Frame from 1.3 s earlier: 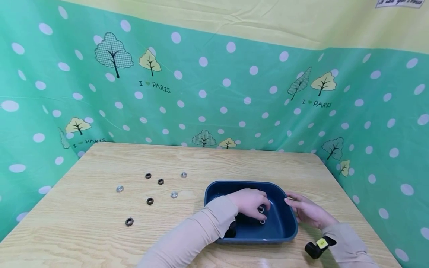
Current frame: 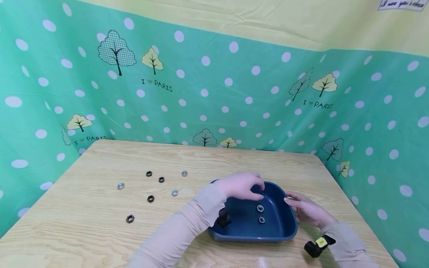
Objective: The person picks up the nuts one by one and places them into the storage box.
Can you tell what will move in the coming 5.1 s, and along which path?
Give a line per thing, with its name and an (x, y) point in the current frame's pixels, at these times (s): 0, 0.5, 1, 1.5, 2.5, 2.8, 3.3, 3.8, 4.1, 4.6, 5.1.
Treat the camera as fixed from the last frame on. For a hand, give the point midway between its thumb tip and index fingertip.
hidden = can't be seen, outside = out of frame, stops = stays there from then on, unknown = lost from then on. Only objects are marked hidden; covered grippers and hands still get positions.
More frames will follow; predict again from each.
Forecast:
left hand: (262, 196) (253, 195) (236, 192) (217, 191) (183, 185) (178, 187) (173, 191) (172, 194) stops

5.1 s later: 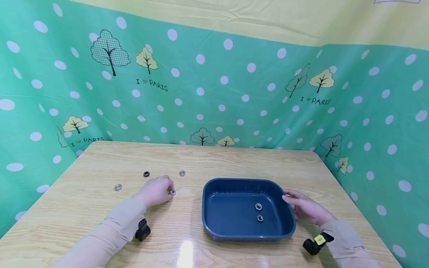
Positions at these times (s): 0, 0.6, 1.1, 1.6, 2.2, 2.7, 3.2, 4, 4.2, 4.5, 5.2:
silver hex nut: (172, 192) (172, 193) (172, 190) (172, 187) (172, 185) (173, 181) (179, 179) (196, 178) (201, 178) (208, 179) (225, 180)
left hand: (168, 196) (166, 196) (168, 195) (168, 191) (168, 188) (169, 185) (174, 183) (193, 181) (198, 181) (205, 182) (223, 183)

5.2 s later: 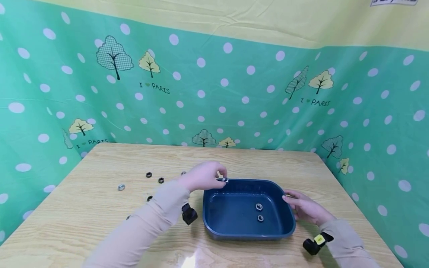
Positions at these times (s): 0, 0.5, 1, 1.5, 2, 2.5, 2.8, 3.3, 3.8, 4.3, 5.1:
silver hex nut: (225, 180) (235, 181) (243, 185) (247, 189) (249, 196) (249, 203) (248, 206) (247, 207) stops
left hand: (223, 183) (234, 183) (242, 188) (246, 193) (247, 200) (246, 207) (246, 209) (244, 211) stops

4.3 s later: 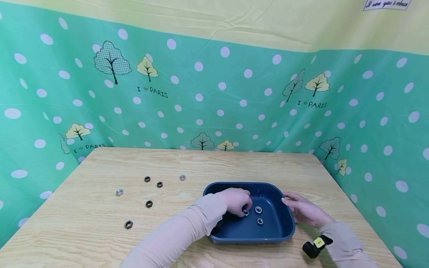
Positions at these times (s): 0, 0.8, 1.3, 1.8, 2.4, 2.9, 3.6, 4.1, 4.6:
left hand: (242, 216) (243, 215) (247, 212) (251, 202) (225, 195) (198, 200) (166, 207) (144, 212) (131, 223)

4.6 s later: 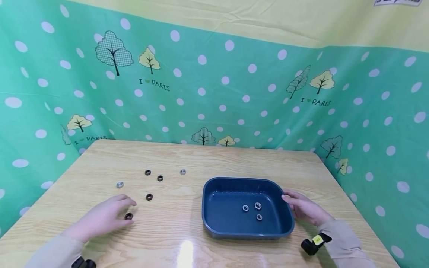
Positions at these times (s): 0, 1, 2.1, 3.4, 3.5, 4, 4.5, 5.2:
black hex nut: (129, 217) (128, 217) (128, 217) (133, 207) (137, 205) (150, 197) (166, 190) (187, 182)
left hand: (131, 216) (128, 222) (123, 223) (129, 212) (132, 209) (145, 201) (161, 195) (183, 185)

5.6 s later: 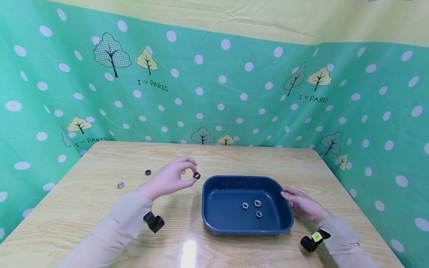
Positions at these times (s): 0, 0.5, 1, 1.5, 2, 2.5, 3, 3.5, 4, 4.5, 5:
black hex nut: (196, 176) (212, 170) (226, 165) (238, 166) (249, 174) (254, 179) (258, 188) (258, 198) (256, 205) (253, 214) (250, 218)
left hand: (192, 179) (208, 174) (224, 168) (235, 170) (247, 177) (252, 183) (255, 192) (256, 201) (254, 208) (250, 217) (246, 221)

